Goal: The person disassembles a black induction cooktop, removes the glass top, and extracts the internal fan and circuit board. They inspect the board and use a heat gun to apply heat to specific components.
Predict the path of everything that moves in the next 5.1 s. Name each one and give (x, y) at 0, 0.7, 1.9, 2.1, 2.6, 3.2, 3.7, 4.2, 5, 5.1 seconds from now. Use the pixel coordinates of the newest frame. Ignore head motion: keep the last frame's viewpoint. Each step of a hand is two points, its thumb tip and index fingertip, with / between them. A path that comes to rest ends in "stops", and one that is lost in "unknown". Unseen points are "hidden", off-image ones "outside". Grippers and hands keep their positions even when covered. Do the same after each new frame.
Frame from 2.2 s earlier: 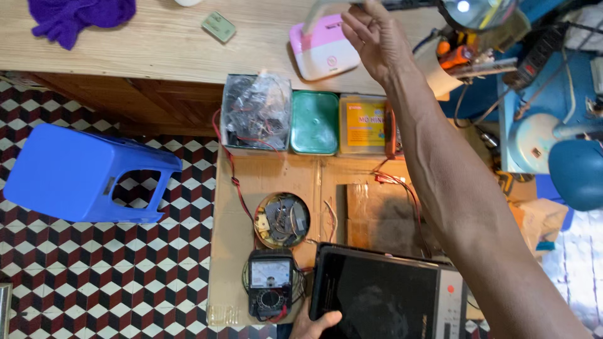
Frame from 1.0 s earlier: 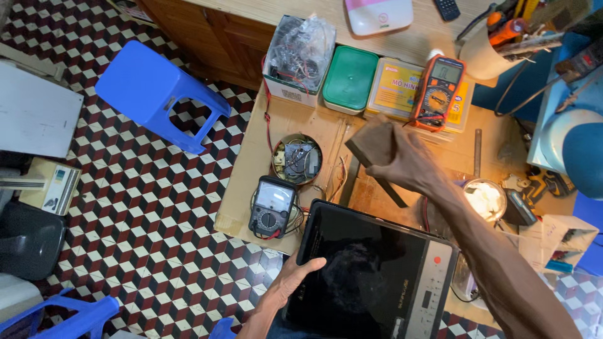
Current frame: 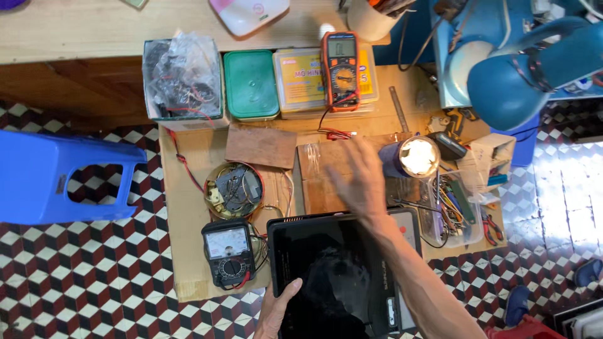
black glass cooktop cover: (341, 276) (348, 274) (334, 244) (334, 210) (319, 198) (312, 214) (328, 200) (377, 176) (358, 204) (357, 212)
black induction cooktop base: (341, 279) (348, 276) (334, 247) (334, 213) (317, 201) (311, 216) (327, 202) (377, 181) (358, 207) (357, 215)
round can with white contents: (412, 157) (404, 118) (395, 117) stops
plastic box with green lid: hidden hidden hidden (403, 273) (390, 261) (416, 267) (457, 311) (345, 229) (244, 88) (244, 88)
left hand: (297, 282)/(287, 254) (302, 277)/(291, 253) (285, 259)/(290, 248) (283, 236)/(295, 229) (291, 227)/(292, 216) (291, 232)/(286, 219) (299, 212)/(301, 208) (297, 201)/(301, 196) (300, 200)/(276, 193) (304, 185)/(285, 174)
right hand: (328, 172)/(343, 141) (393, 136)/(429, 99) (417, 246)/(402, 240) (441, 198)/(411, 203) (378, 265)/(371, 257) (414, 270)/(415, 273) (476, 324)/(457, 315) (372, 226)/(352, 229) (321, 185)/(323, 172) (374, 218)/(373, 208)

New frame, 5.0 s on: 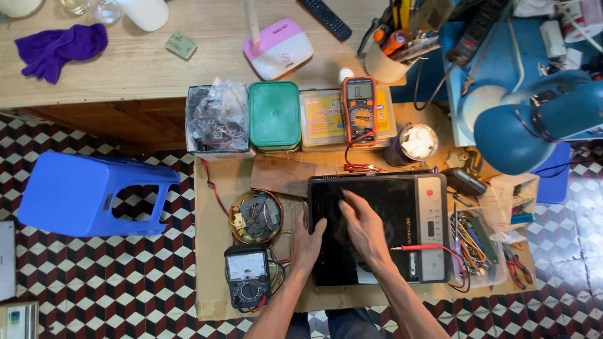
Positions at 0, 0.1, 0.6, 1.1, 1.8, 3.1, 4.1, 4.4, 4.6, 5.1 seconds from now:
black glass cooktop cover: (382, 226) (380, 234) (377, 232) (384, 229) (384, 229) (384, 229) (406, 247) (422, 306) (413, 316) (413, 305)
black induction cooktop base: (382, 229) (391, 241) (450, 230) (482, 291) stops
red and black test leads: (438, 249) (438, 249) (368, 166) (421, 159) (448, 187) (325, 140) (312, 125) stops
left hand: (324, 220)/(302, 211) (329, 206)/(311, 194) (352, 160)/(347, 165) (384, 156)/(393, 163) (371, 151)/(379, 155) (305, 102)/(292, 79) (306, 239)/(304, 228) (308, 278)/(315, 269) (324, 304)/(320, 285) (303, 304)/(312, 267)
right hand: (344, 207)/(346, 195) (395, 242)/(394, 232) (431, 216)/(432, 206) (416, 170)/(420, 167) (489, 228)/(481, 234) (448, 242)/(450, 236) (488, 251)/(478, 244) (517, 288)/(499, 293) (527, 296)/(500, 304) (525, 296)/(502, 285)

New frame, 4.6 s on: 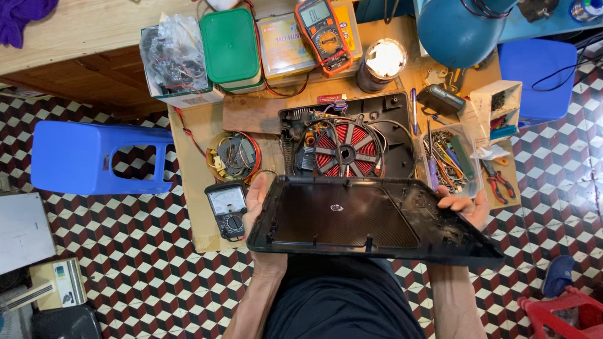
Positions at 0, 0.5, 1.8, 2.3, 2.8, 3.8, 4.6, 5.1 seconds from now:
black glass cooktop cover: (367, 218) (363, 205) (354, 187) (350, 186) (344, 189) (349, 189) (349, 190) (344, 183)
left hand: (274, 208)/(271, 193) (260, 215)/(270, 185) (268, 186)/(278, 179) (265, 186)/(273, 180) (263, 187)/(269, 181) (268, 186)/(274, 182) (268, 187)/(275, 182) (261, 187)/(271, 183)
right hand: (489, 197)/(462, 207) (474, 185)/(452, 178) (411, 181)/(417, 162) (415, 169)/(411, 166) (417, 147)/(411, 143) (420, 147)/(412, 143) (425, 145)/(415, 144) (422, 178)/(407, 179)

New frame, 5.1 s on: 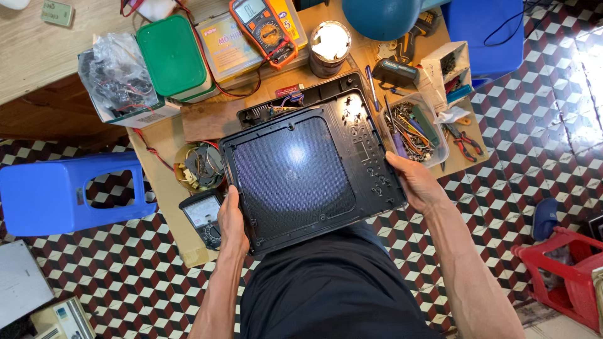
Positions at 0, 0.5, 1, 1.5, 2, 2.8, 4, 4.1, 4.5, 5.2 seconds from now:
black glass cooktop cover: (313, 171) (307, 164) (306, 167) (306, 165) (304, 164) (304, 164) (319, 276) (325, 292) outside outside
left hand: (230, 190)/(242, 184) (225, 186)/(237, 179) (224, 189)/(237, 182) (225, 187)/(236, 180) (224, 188)/(239, 180) (225, 187)/(241, 180) outside outside outside outside
right hand: (389, 154)/(376, 157) (389, 149)/(380, 150) (387, 148)/(377, 151) (386, 146)/(379, 149) (385, 143)/(376, 151) (387, 141)/(376, 154) (323, 208)/(318, 205) (324, 220)/(319, 216) outside outside

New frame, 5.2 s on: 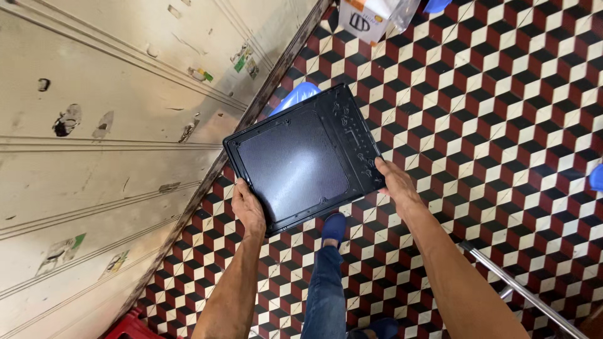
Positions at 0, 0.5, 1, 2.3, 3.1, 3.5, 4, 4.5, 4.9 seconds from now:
black glass cooktop cover: (303, 158) (304, 146) (298, 104) hidden hidden hidden hidden hidden hidden
left hand: (240, 182)/(252, 194) (243, 173)/(253, 184) (241, 152)/(264, 157) outside outside outside outside outside outside
right hand: (378, 161)/(378, 163) (376, 160)/(366, 166) (344, 141)/(347, 136) outside outside outside outside outside outside

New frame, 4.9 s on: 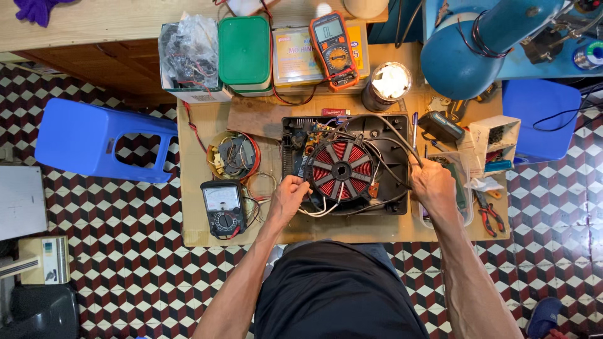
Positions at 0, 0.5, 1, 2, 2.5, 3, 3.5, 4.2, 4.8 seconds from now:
round copper induction coil: (341, 170) (341, 170) (343, 175) (360, 181) (351, 175) (213, 152) (207, 131) (218, 141) (218, 141)
black power cord: (407, 146) (397, 186) (507, 207) (460, 164) (448, 200) (459, 228) (462, 195) (453, 185) (432, 166)
left hand: (308, 183)/(304, 185) (310, 181)/(306, 179) (308, 186)/(299, 178) (348, 178)/(339, 171) (324, 182)/(321, 169) (203, 174)/(200, 170) (195, 147)/(193, 144) (287, 152)/(281, 144) (306, 142)/(301, 142)
right hand: (415, 162)/(414, 165) (422, 157)/(403, 152) (582, 222)/(542, 220) (408, 205)/(391, 200) (412, 215)/(400, 215) (496, 213)/(486, 213) (519, 160)/(512, 161) (449, 175)/(459, 176) (417, 164)/(413, 159)

